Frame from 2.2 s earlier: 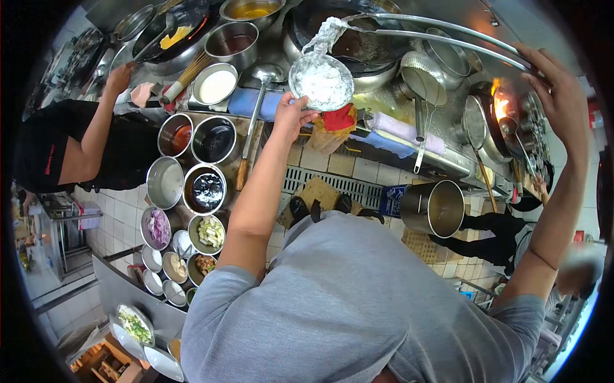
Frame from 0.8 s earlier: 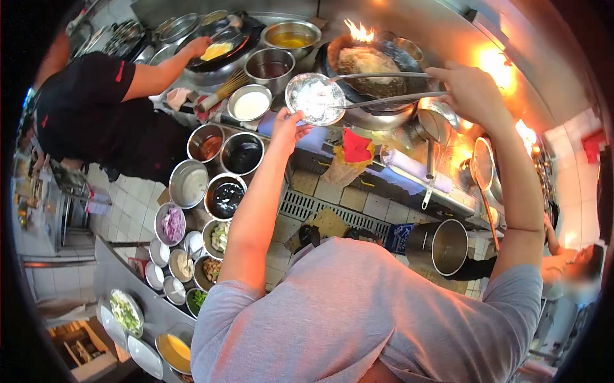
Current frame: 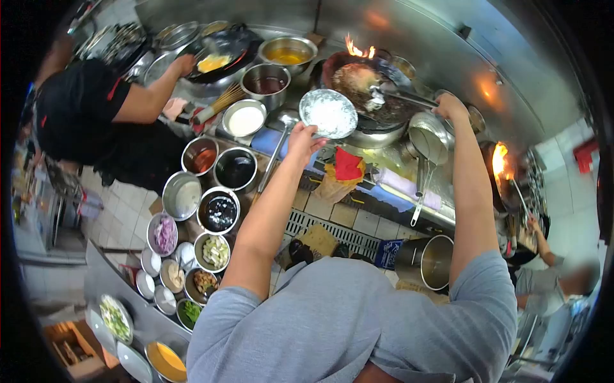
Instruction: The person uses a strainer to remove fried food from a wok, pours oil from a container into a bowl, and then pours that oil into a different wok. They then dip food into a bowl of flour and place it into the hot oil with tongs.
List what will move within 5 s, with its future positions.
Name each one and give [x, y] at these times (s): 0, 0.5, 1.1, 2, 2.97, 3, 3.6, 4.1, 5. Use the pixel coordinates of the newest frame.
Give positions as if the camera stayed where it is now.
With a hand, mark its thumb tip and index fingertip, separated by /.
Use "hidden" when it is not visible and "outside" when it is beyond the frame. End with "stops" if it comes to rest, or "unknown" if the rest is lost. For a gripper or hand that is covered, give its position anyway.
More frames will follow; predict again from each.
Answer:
long metal tongs: [410, 98] [376, 88] [462, 49] [388, 66] [439, 63] [425, 68] [423, 77] [463, 60] [434, 74]
small steel batter bowl: [328, 114] [325, 105] [342, 105] [297, 111] [350, 86] [350, 86] [350, 98] [328, 96] [349, 102]
clump of battered food strips: hidden hidden hidden hidden [363, 62] [356, 70] [353, 85] [394, 42] hidden
left hand: [316, 124]/[314, 122] [318, 117]/[317, 116] [334, 113]/[331, 111] [288, 122]/[286, 119] [340, 95]/[338, 92] [341, 94]/[339, 91] [338, 106]/[335, 105] [320, 104]/[318, 103] [340, 110]/[335, 110]
right hand: [437, 110]/[435, 98] [424, 82]/[411, 66] [513, 78]/[510, 60] [427, 73]/[422, 63] [474, 83]/[471, 62] [468, 86]/[464, 64] [464, 90]/[457, 74] [500, 87]/[499, 73] [471, 90]/[467, 73]

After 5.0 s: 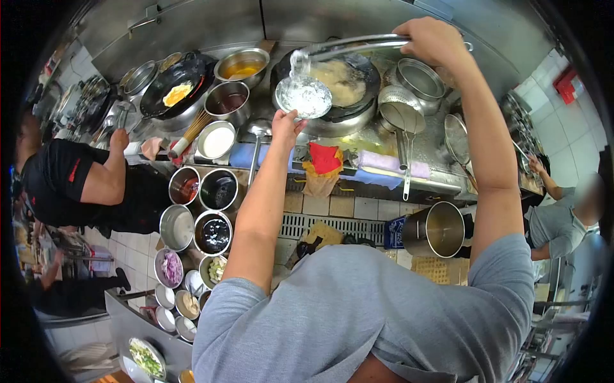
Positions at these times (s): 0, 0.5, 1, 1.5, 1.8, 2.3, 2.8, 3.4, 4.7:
long metal tongs: [366, 43] [401, 35] [332, 58] [368, 34] [397, 32] [357, 41] [320, 66] [349, 42] [358, 33]
small steel batter bowl: [303, 98] [287, 100] [263, 107] [285, 103] [279, 105] [258, 116] [261, 118] [282, 96] [256, 120]
clump of battered food strips: [299, 66] [346, 40] hidden hidden hidden hidden hidden hidden hidden
clump of battered food strips: hidden hidden hidden [290, 46] [321, 31] [310, 49] hidden hidden hidden
left hand: [296, 108]/[292, 109] [281, 112]/[276, 113] [266, 121]/[262, 121] [284, 114]/[279, 115] [273, 117]/[269, 120] [251, 130]/[246, 134] [247, 128]/[243, 133] [272, 107]/[268, 111] [244, 133]/[241, 139]
right hand: [409, 47]/[401, 31] [442, 47]/[439, 36] [375, 55]/[369, 45] [421, 47]/[416, 31] [444, 51]/[442, 36] [384, 47]/[387, 42] [364, 52]/[352, 36] [399, 46]/[392, 31] [396, 39]/[390, 25]

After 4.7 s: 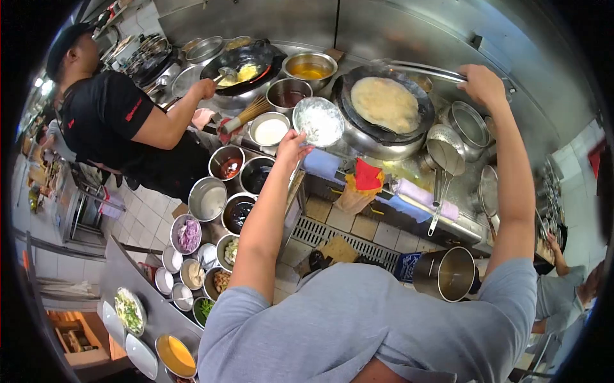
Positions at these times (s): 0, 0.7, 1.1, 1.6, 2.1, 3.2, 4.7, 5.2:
long metal tongs: [432, 71] [438, 99] [477, 66] [450, 98] [377, 110] [429, 67] [407, 75] [434, 97]
small steel batter bowl: [319, 122] [361, 116] [360, 109] [340, 112] [338, 117] [320, 112] [314, 113] [356, 99]
clump of battered food strips: hidden [372, 95] [405, 46] [415, 100] hidden hidden hidden hidden
left hand: [304, 130]/[300, 135] [351, 122]/[347, 126] [352, 114]/[349, 118] [325, 120]/[320, 124] [320, 120]/[312, 123] [306, 120]/[303, 123] [301, 121]/[297, 126] [350, 110]/[348, 114]
right hand: [463, 85]/[460, 71] [477, 118]/[474, 102] [512, 99]/[513, 85] [474, 109]/[476, 102] [425, 105]/[415, 93] [449, 77]/[453, 73] [444, 86]/[441, 72] [471, 103]/[467, 93]

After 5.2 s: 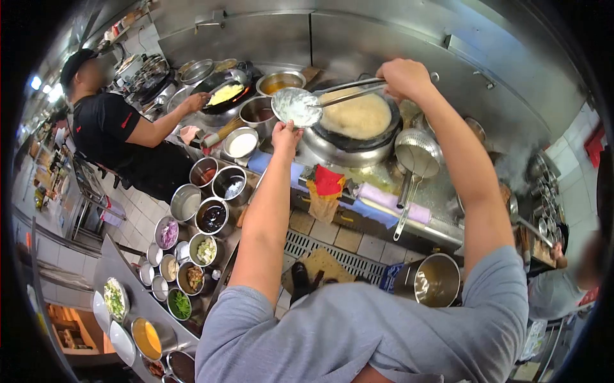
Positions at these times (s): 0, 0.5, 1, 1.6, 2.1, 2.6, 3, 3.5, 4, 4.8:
long metal tongs: [353, 90] [370, 101] [355, 122] [394, 95] [237, 244] [182, 282] [197, 258] [260, 244] [402, 156] [454, 135]
small steel batter bowl: [296, 107] [292, 132] [301, 132] [277, 150] [265, 370] outside outside hidden hidden hidden
left hand: [292, 117]/[291, 121] [284, 146]/[280, 150] [292, 144]/[287, 151] [267, 166]/[266, 168] outside outside outside [250, 345]/[255, 335] [300, 230]/[289, 230] [289, 270]/[285, 273]
right hand: [395, 88]/[390, 79] [396, 113]/[396, 105] [392, 112]/[383, 99] [416, 116]/[419, 106] [253, 252]/[245, 259] [216, 287]/[214, 297] [233, 271]/[229, 278] [272, 254]/[269, 255] [408, 197]/[403, 193] [457, 145]/[457, 145]

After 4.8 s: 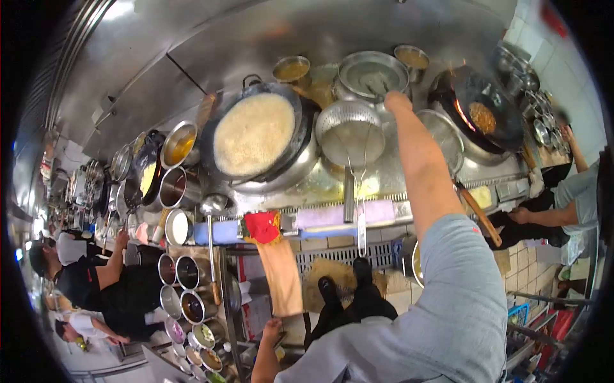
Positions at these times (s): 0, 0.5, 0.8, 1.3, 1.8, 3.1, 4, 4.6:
long metal tongs: [381, 88] [422, 233] [415, 308] [402, 279] hidden hidden hidden hidden
wire skimmer with flat steel handle: [357, 172] [357, 172] [357, 172] [357, 172] [356, 170] [274, 195] stops
left hand: [281, 318]/[280, 320] [282, 330]/[283, 330] [274, 331]/[274, 328] [278, 346]/[280, 344] [285, 357]/[286, 357] [291, 360]/[291, 358] [313, 372]/[309, 369] [346, 373]/[347, 372]
right hand: [391, 99]/[391, 97] [424, 260]/[432, 251] [415, 338]/[424, 331] [400, 267]/[407, 266] [361, 219]/[369, 206] outside outside unknown

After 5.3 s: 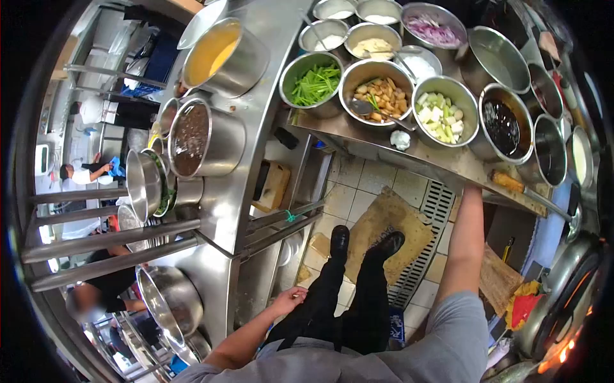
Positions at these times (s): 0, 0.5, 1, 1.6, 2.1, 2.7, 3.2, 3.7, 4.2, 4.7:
large metal lid with knob: hidden [420, 279] [491, 73] [491, 88] stops
large steel mixing bowl: [169, 302] [169, 302] [169, 302] [176, 316] [340, 282] [420, 220] [420, 220] [413, 225] stops
square oil tin with red label: [409, 158] [409, 158] [409, 158] [409, 158] [408, 150] [406, 140] [408, 140] [392, 152] [372, 186] [340, 264]
left hand: [304, 293]/[306, 290] [297, 283]/[300, 280] [215, 336]/[232, 323] [205, 344]/[207, 343] [303, 307]/[303, 297] [411, 144]/[409, 129] [425, 142]/[418, 130] [407, 141]/[408, 130] [397, 209]/[389, 200] [377, 309]/[370, 303]

